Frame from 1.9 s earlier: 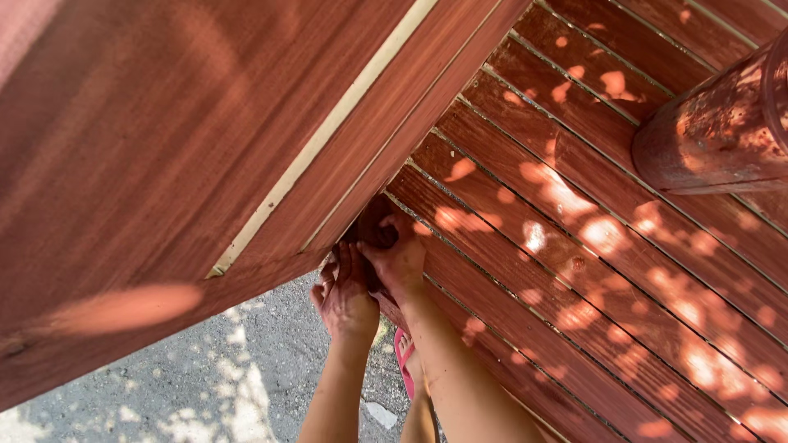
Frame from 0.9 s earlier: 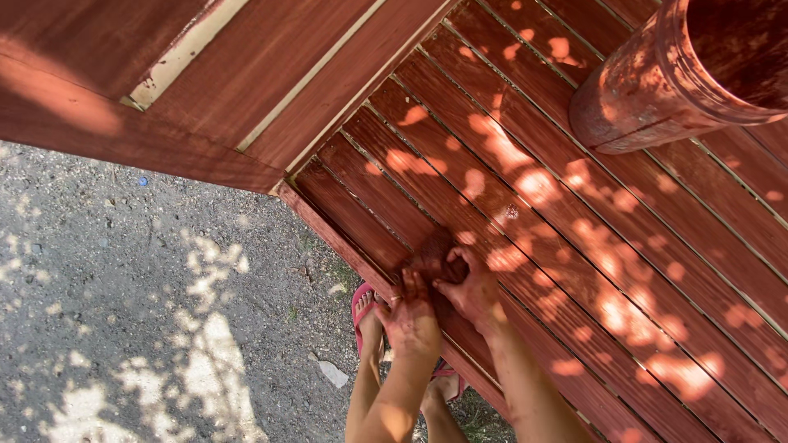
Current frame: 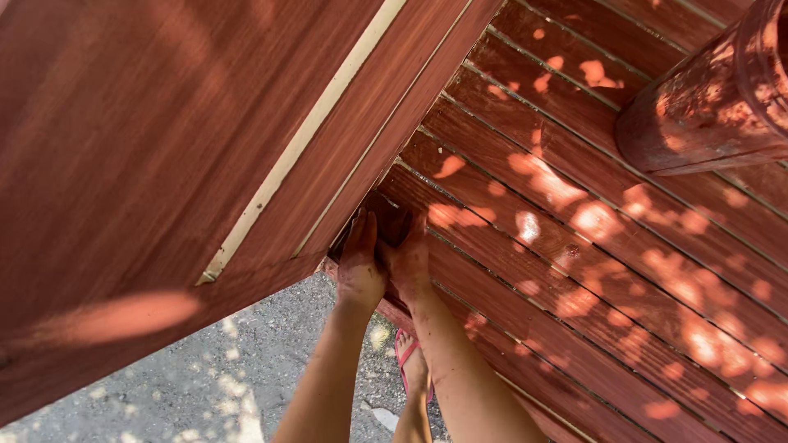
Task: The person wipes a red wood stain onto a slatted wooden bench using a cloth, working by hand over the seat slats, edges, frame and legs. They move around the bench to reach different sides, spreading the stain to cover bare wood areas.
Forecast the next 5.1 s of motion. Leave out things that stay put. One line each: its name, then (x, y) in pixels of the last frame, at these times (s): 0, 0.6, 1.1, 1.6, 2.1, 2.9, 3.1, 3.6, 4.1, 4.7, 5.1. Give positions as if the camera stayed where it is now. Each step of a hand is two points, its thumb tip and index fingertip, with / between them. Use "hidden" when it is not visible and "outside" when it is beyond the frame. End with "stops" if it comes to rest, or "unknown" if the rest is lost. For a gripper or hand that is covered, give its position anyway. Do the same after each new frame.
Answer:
stain-soaked dark red cloth: (385, 223) (437, 260) (609, 391) (664, 419) (422, 177) (496, 233) (561, 277) (668, 361) (712, 395) (765, 434) outside
left hand: (377, 252)/(369, 211) (449, 294)/(439, 245) (621, 433)/(615, 380) (613, 410)/(642, 376) (400, 192)/(406, 156) (495, 242)/(496, 200) (562, 295)/(562, 249) (667, 381)/(669, 335) (721, 408)/(721, 359) outside/(769, 405) outside
right hand: (377, 234)/(405, 207) (449, 275)/(464, 247) (627, 413)/(647, 398) (645, 420)/(686, 398) (423, 198)/(440, 180) (499, 250)/(519, 234) (559, 294)/(584, 279) (678, 383)/(687, 368) (712, 415)/(719, 401) outside/(780, 432) outside

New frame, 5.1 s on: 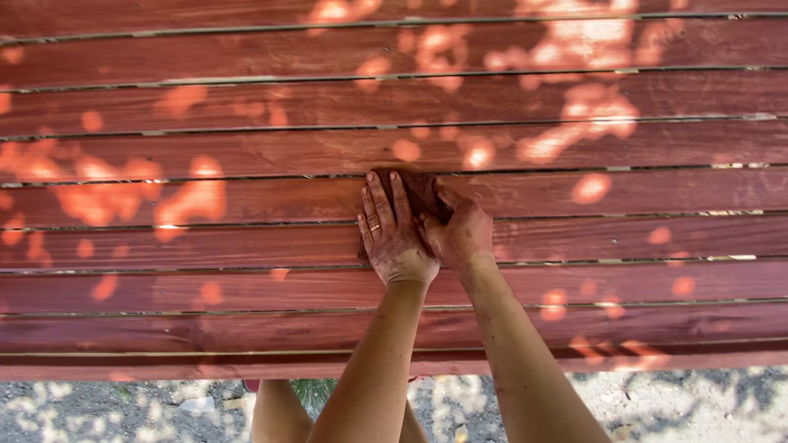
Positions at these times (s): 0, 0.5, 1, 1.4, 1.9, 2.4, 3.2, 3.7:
stain-soaked dark red cloth: (412, 203) (531, 201) (588, 199) (646, 194) (761, 188) outside outside outside
left hand: (424, 214)/(389, 170) (548, 218)/(518, 170) (607, 214)/(575, 169) (668, 204)/(637, 163) (776, 208)/(752, 161) outside outside outside
right hand: (428, 218)/(442, 187) (551, 216)/(556, 196) (600, 218)/(605, 191) (663, 209)/(664, 180) (776, 205)/(776, 176) outside outside outside

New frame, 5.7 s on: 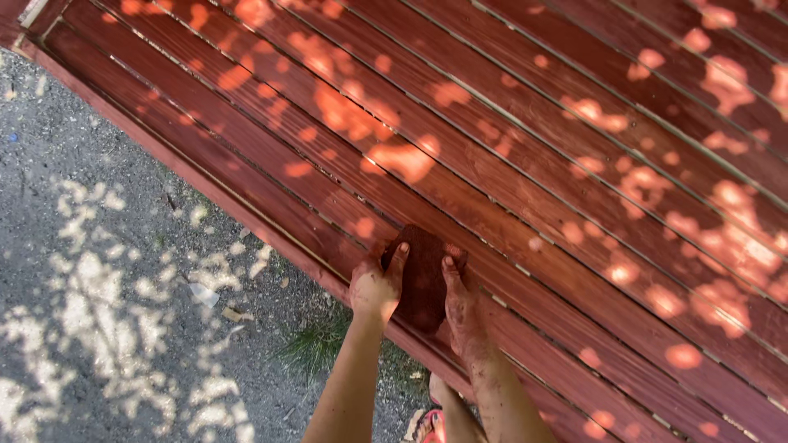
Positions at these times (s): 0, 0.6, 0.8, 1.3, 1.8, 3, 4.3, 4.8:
stain-soaked dark red cloth: (421, 276) (292, 180) (233, 147) (203, 130) (232, 158) (383, 279) outside outside
left hand: (405, 241)/(390, 240) (265, 142)/(262, 147) (210, 113)/(207, 118) (191, 86)/(194, 70) (233, 117)/(229, 87) (393, 247)/(385, 213) (625, 440)/(613, 393) outside/(616, 400)
right hand: (433, 294)/(447, 259) (307, 175)/(323, 189) (237, 142)/(265, 136) (204, 133)/(230, 121) (243, 170)/(265, 163) (400, 297)/(404, 283) outside outside

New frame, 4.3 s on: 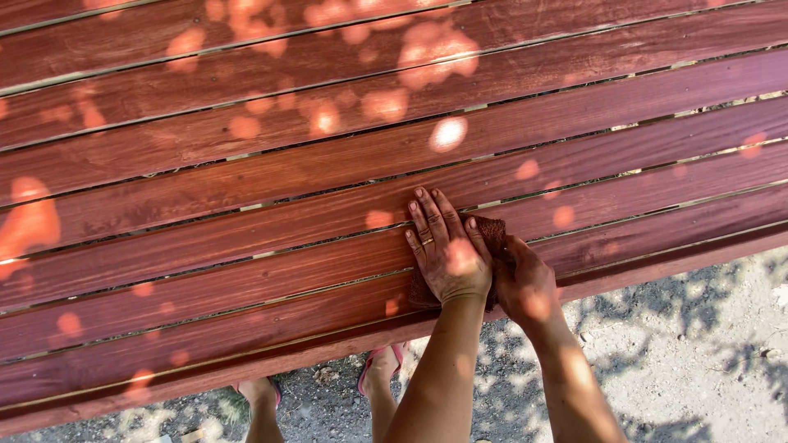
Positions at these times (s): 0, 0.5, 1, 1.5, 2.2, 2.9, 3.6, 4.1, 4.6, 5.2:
stain-soaked dark red cloth: (480, 252) (486, 254) (474, 251) (464, 240) (454, 241) (537, 215) (720, 175) outside outside outside
left hand: (467, 217)/(431, 188) (475, 221)/(442, 190) (466, 220)/(434, 191) (451, 209)/(420, 180) (440, 213)/(408, 186) (524, 188)/(488, 165) (712, 148)/(672, 126) outside (761, 142)/(784, 109) (656, 179)/(664, 144)
right hand: (491, 259)/(489, 241) (502, 265)/(511, 243) (493, 262)/(500, 241) (481, 250)/(486, 237) (468, 253)/(473, 233) (550, 225)/(553, 214) (741, 187)/(739, 177) outside outside outside

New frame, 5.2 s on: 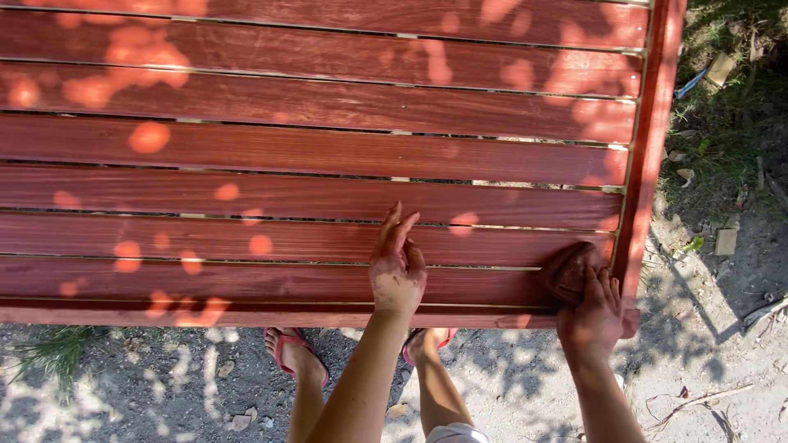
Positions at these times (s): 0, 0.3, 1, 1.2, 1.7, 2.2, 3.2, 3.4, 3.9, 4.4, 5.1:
stain-soaked dark red cloth: (570, 272) (451, 249) outside outside (53, 248) (255, 271) (588, 308) (522, 302) (488, 294) (512, 302) (246, 290)
left hand: (404, 246)/(411, 216) (294, 255)/(287, 222) outside outside outside (123, 298)/(99, 269) (353, 270)/(353, 237) (373, 268)/(377, 240) (348, 260)/(354, 233) (294, 262)/(295, 236) (188, 268)/(194, 255)
right hand: (563, 289)/(578, 252) (436, 269)/(474, 246) outside outside (80, 260)/(48, 228) (280, 271)/(265, 249) (578, 310)/(570, 286) (521, 295)/(507, 282) (492, 292)/(491, 282) (504, 315)/(501, 281) (266, 292)/(280, 277)

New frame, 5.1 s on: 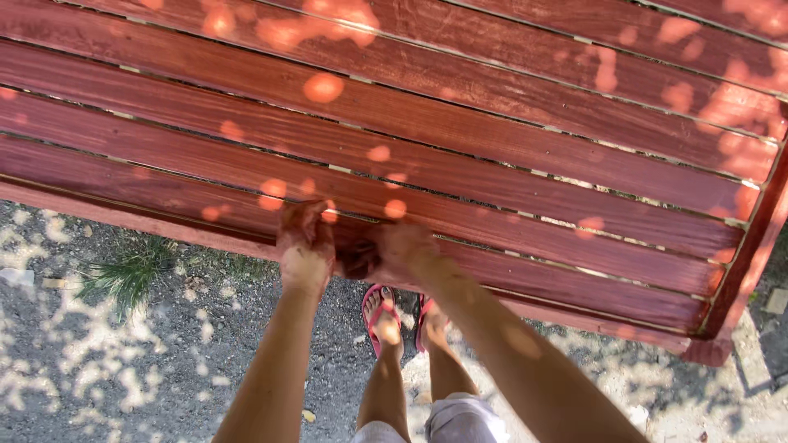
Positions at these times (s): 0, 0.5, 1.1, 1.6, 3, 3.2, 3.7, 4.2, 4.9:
stain-soaked dark red cloth: (357, 256) (507, 278) (408, 256) (466, 266) (531, 278) (435, 252) (285, 207) (394, 228) (193, 174)
left hand: (314, 225)/(323, 213) (411, 252)/(409, 239) (383, 269)/(380, 249) (450, 279)/(452, 253) (496, 271)/(513, 260) (401, 261)/(406, 228) (257, 213)/(241, 173) (224, 235)/(181, 226) (122, 214)/(103, 207)
right hand: (379, 261)/(387, 250) (481, 283)/(486, 251) (413, 275)/(423, 223) (487, 290)/(489, 251) (545, 288)/(546, 264) (435, 261)/(440, 231) (322, 228)/(319, 181) (400, 216)/(389, 209) (212, 183)/(205, 162)

